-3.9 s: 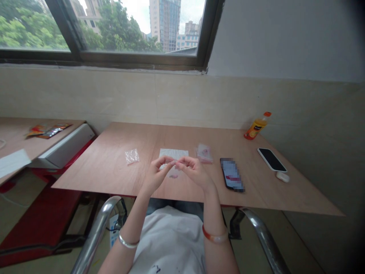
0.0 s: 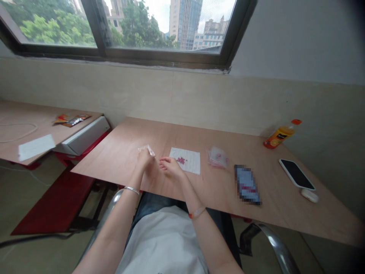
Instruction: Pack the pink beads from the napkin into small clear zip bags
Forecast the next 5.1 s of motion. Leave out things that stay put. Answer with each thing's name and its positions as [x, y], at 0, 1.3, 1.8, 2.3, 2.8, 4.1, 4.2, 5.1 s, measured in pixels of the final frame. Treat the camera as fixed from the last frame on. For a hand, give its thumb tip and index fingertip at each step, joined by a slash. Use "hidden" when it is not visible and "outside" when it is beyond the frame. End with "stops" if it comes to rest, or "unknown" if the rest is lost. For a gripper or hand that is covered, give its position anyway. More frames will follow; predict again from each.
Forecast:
small clear zip bag: hidden [176, 147] [180, 153] [181, 154] [179, 154] [179, 159] [176, 158] [172, 156]
right hand: [159, 162]/[159, 161] [173, 154]/[173, 152] [181, 152]/[179, 151] [185, 154]/[183, 153] [184, 156]/[181, 154] [186, 158]/[180, 154] [187, 157]/[183, 153] [188, 165]/[187, 162]

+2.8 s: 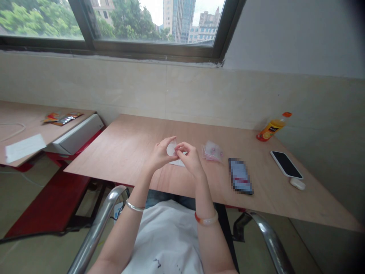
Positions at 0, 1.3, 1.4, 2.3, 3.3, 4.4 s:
small clear zip bag: [172, 149] [173, 155] [170, 153] [166, 152] stops
left hand: [179, 155]/[177, 139] [178, 159]/[176, 148] [175, 157]/[173, 147] [167, 157]/[167, 144] [172, 159]/[172, 146] [172, 157]/[167, 146]
right hand: [178, 151]/[175, 150] [181, 153]/[175, 149] [182, 152]/[178, 148] [184, 160]/[182, 158] [171, 154]/[169, 155] [177, 159]/[180, 158]

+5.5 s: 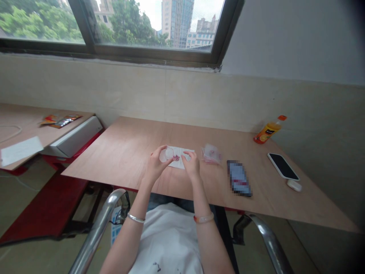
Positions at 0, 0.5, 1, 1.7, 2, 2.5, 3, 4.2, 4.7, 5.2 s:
right hand: [183, 155]/[182, 152] [177, 161]/[176, 160] [183, 160]/[182, 161] [179, 153]/[178, 152] [185, 156]/[184, 153] [180, 157]/[180, 158] [188, 150]/[187, 151] [184, 157]/[184, 158] [185, 147]/[185, 145] [182, 154]/[182, 153]

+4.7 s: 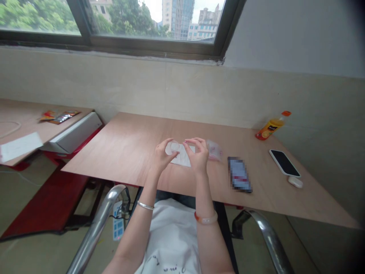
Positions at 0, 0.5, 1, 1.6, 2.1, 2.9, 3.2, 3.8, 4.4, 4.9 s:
small clear zip bag: [172, 148] [165, 149] [166, 152] [171, 151] [168, 150] [167, 148] [167, 149] [172, 155] [179, 161] [179, 160]
left hand: [178, 152]/[174, 140] [172, 152]/[167, 141] [171, 155]/[166, 144] [176, 154]/[170, 143] [174, 153]/[167, 143] [172, 152]/[167, 141] [173, 153]/[169, 142] [178, 157]/[174, 146] [184, 165]/[182, 152] [183, 163]/[180, 152]
right hand: [185, 143]/[185, 141] [182, 151]/[182, 149] [175, 157]/[176, 157] [181, 147]/[181, 147] [182, 164]/[180, 158] [186, 166]/[181, 165] [189, 168]/[186, 165] [183, 162]/[182, 162] [185, 159]/[182, 158] [188, 158]/[184, 155]

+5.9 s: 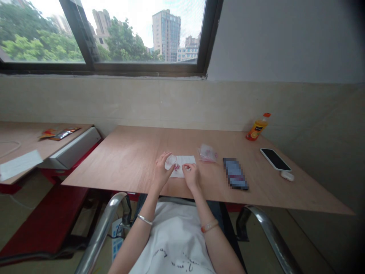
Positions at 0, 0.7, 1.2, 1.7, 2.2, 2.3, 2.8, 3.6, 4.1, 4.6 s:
right hand: [184, 165]/[183, 166] [181, 162]/[180, 161] [176, 170]/[176, 171] [189, 157]/[188, 158] [182, 160]/[181, 161] [183, 161]/[182, 162] [178, 169]/[178, 166] [181, 166]/[179, 167] [177, 161]/[176, 163] [185, 162]/[184, 160]

